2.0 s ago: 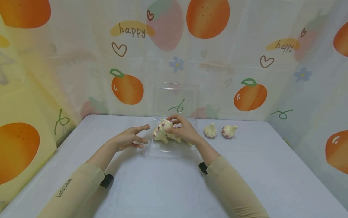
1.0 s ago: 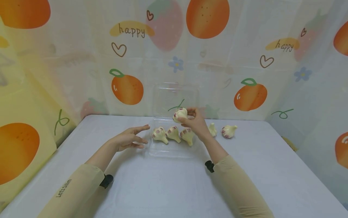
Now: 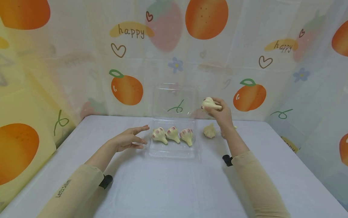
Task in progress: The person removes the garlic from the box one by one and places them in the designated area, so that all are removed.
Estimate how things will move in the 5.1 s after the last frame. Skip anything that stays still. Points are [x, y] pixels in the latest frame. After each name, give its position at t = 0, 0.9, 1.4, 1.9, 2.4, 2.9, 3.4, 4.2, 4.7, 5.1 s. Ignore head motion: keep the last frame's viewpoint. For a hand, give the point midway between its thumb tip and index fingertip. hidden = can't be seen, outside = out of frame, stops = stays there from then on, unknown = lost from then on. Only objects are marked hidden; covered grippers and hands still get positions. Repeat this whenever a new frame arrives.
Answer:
white garlic bulb with purple streaks: [209, 104] [243, 110] [249, 120] [247, 128] [245, 132] [245, 133] [241, 132] stops
right hand: [205, 102] [240, 108] [245, 117] [244, 126] [242, 129] [241, 130] [241, 131] [246, 129] [249, 114] [231, 107]

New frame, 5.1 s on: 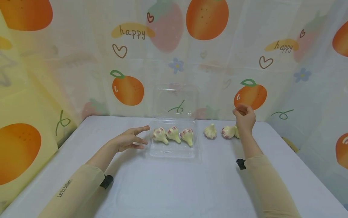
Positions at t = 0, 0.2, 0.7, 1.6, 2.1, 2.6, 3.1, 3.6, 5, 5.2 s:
white garlic bulb with purple streaks: [187, 136] [187, 136] [187, 136] [187, 136] [187, 136] [186, 138] [185, 138] [185, 133] [196, 123] [199, 121]
right hand: [231, 108] [219, 107] [194, 115] [179, 125] [177, 126] [177, 130] [178, 132] [179, 125] [193, 114] [198, 113]

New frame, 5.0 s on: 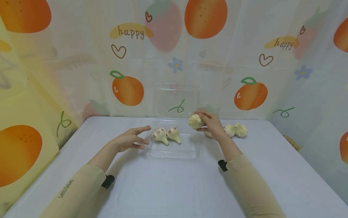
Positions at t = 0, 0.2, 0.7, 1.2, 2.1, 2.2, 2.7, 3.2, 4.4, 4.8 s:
white garlic bulb with purple streaks: [196, 122] [199, 120] [210, 128] [217, 140] [217, 147] stops
right hand: [193, 113] [198, 113] [207, 121] [213, 133] [213, 140] [213, 140] [212, 140] [213, 139] [212, 123] [200, 118]

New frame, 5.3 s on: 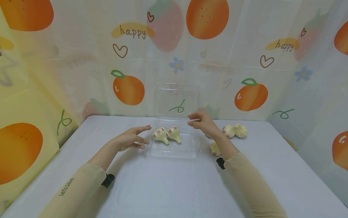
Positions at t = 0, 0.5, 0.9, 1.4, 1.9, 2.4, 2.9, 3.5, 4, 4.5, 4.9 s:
white garlic bulb with purple streaks: [174, 134] [174, 134] [174, 134] [174, 134] [174, 136] [175, 135] [175, 130] [177, 123] [186, 114] [199, 110] [210, 111]
right hand: [185, 120] [176, 122] [172, 125] [169, 130] [170, 133] [170, 132] [170, 128] [174, 120] [184, 112] [196, 108] [207, 108]

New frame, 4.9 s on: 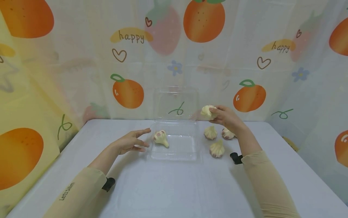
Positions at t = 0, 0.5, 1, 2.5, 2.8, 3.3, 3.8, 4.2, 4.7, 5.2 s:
white garlic bulb with purple streaks: [208, 113] [221, 118] [230, 128] hidden [235, 146] stops
right hand: [206, 110] [219, 114] [227, 124] unknown

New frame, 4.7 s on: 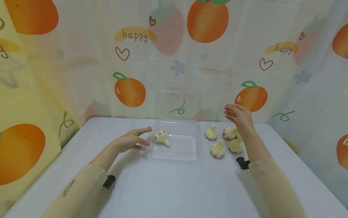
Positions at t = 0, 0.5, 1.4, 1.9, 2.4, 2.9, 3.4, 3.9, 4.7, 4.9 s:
white garlic bulb with purple streaks: [162, 137] [162, 137] [162, 137] [162, 137] [162, 138] [163, 138] [164, 133] [166, 131] [179, 123] [184, 121]
right hand: [223, 105] [188, 102] [156, 122] [158, 130] [159, 133] [159, 133] [158, 127] [162, 125] [177, 119] [181, 117]

